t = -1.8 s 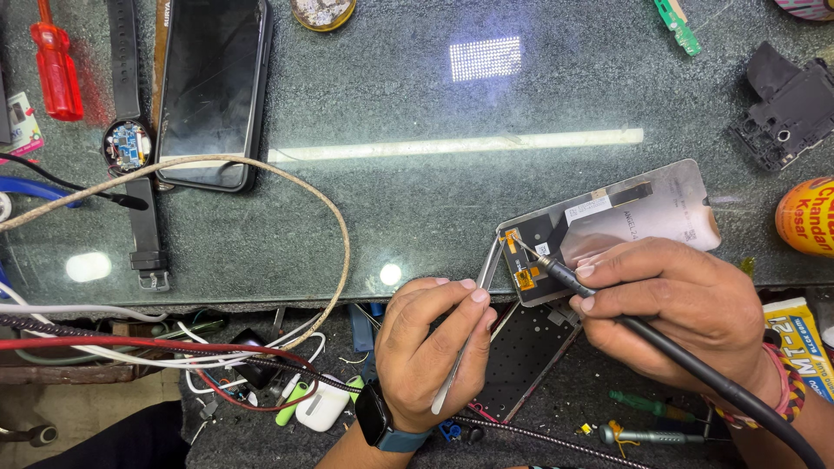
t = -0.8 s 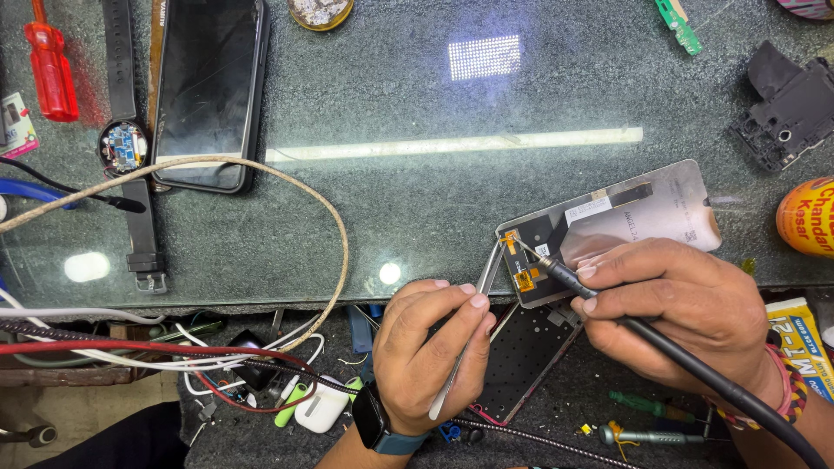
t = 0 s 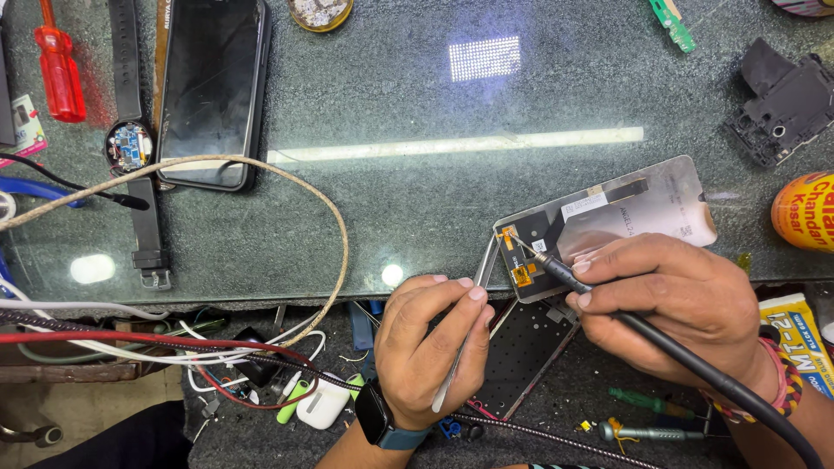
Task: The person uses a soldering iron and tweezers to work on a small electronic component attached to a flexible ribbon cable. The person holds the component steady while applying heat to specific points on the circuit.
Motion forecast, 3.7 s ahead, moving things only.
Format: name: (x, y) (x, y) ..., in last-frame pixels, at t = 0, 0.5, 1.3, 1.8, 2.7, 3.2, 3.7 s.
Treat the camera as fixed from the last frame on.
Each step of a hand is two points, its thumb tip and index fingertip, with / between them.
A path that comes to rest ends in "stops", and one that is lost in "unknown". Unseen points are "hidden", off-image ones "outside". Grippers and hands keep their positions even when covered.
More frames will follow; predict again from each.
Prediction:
right hand: (576, 308)/(589, 295) (577, 303)/(589, 292) (575, 303)/(588, 292) (579, 305)/(593, 293) (582, 306)/(612, 289) (572, 314)/(583, 302) (572, 319)/(579, 308)

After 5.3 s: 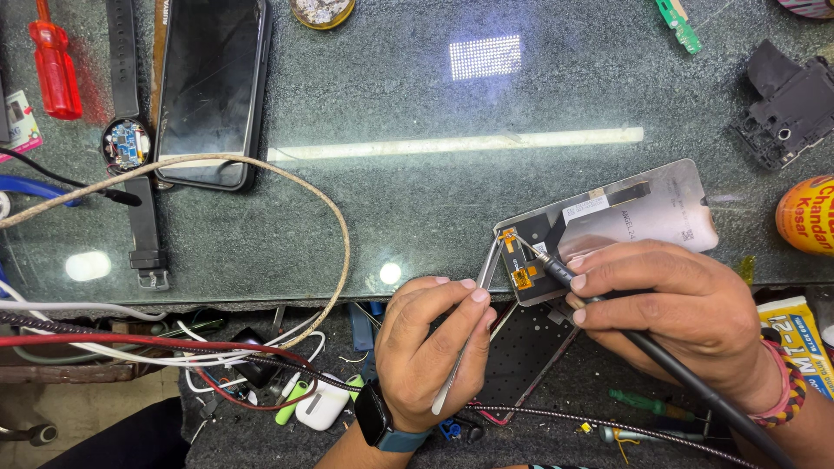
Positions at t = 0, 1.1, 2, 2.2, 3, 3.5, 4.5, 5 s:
black soldering iron: (641, 340) (640, 340) (643, 344) (642, 346) (649, 340) (656, 339) (645, 342) (658, 329)
right hand: (579, 324)/(584, 313) (575, 322)/(585, 313) (579, 326)/(587, 315) (575, 328)/(585, 319) (580, 310)/(594, 306) (583, 305)/(606, 299) (575, 316)/(590, 306) (592, 305)/(624, 293)

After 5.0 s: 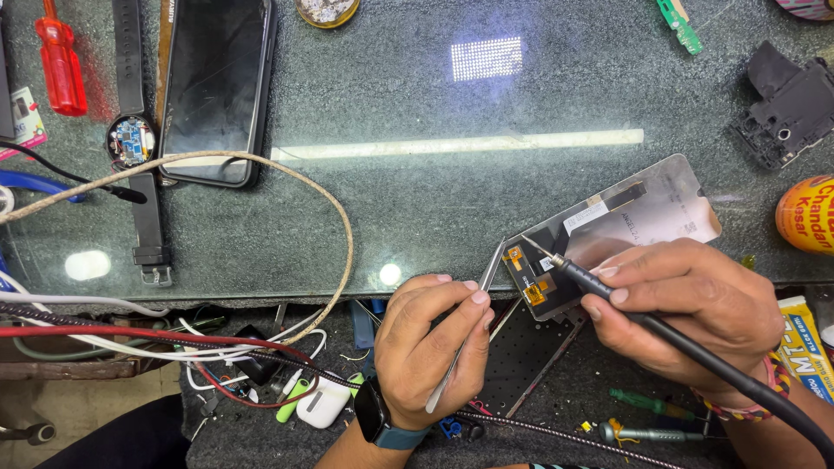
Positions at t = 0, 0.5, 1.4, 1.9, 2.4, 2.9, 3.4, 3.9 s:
black soldering iron: (658, 327) (672, 332) (652, 304) (651, 304) (700, 308) (659, 320) stops
metal tweezers: (467, 327) (451, 326) (487, 320) (489, 322) stops
left hand: (489, 313)/(483, 295) (473, 316)/(459, 301) (486, 296)/(504, 248) (493, 294)/(503, 244) (481, 297)/(502, 240) (482, 298)/(504, 240) (485, 297)/(504, 244) (478, 300)/(504, 242)
right hand: (593, 304)/(625, 292) (616, 301)/(625, 293) (570, 302)/(590, 259) (574, 299)/(593, 259) (649, 312)/(642, 288) (592, 306)/(609, 290) (592, 307)/(605, 295) (594, 310)/(605, 296)

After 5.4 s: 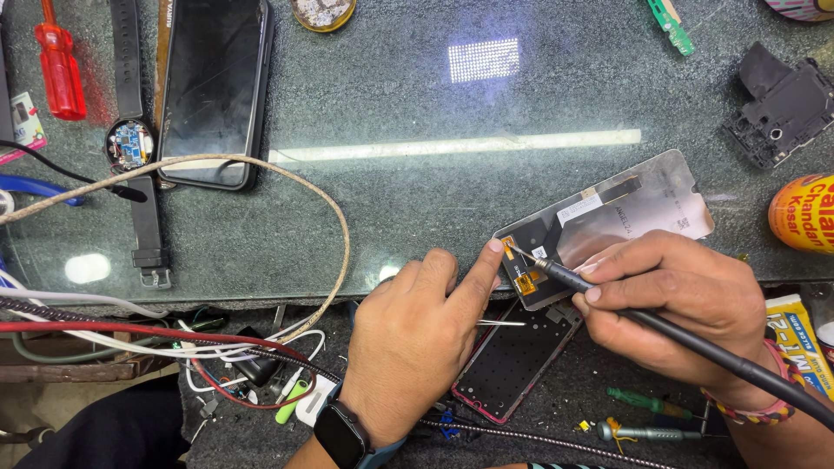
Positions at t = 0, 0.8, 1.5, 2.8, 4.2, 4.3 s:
black soldering iron: (652, 320) (652, 321) (652, 326) (681, 302) (681, 309) (678, 309)
metal tweezers: (487, 322) (487, 325) (487, 326) (432, 174) stops
left hand: (478, 297)/(497, 244) (505, 307)/(497, 247) (509, 308)/(500, 248) (385, 153)/(345, 86) (272, 49)/outside (279, 53)/outside
right hand: (585, 304)/(598, 293) (586, 304)/(599, 293) (580, 301)/(608, 298) (619, 283)/(644, 283) (611, 289)/(637, 285) (607, 295)/(635, 291)

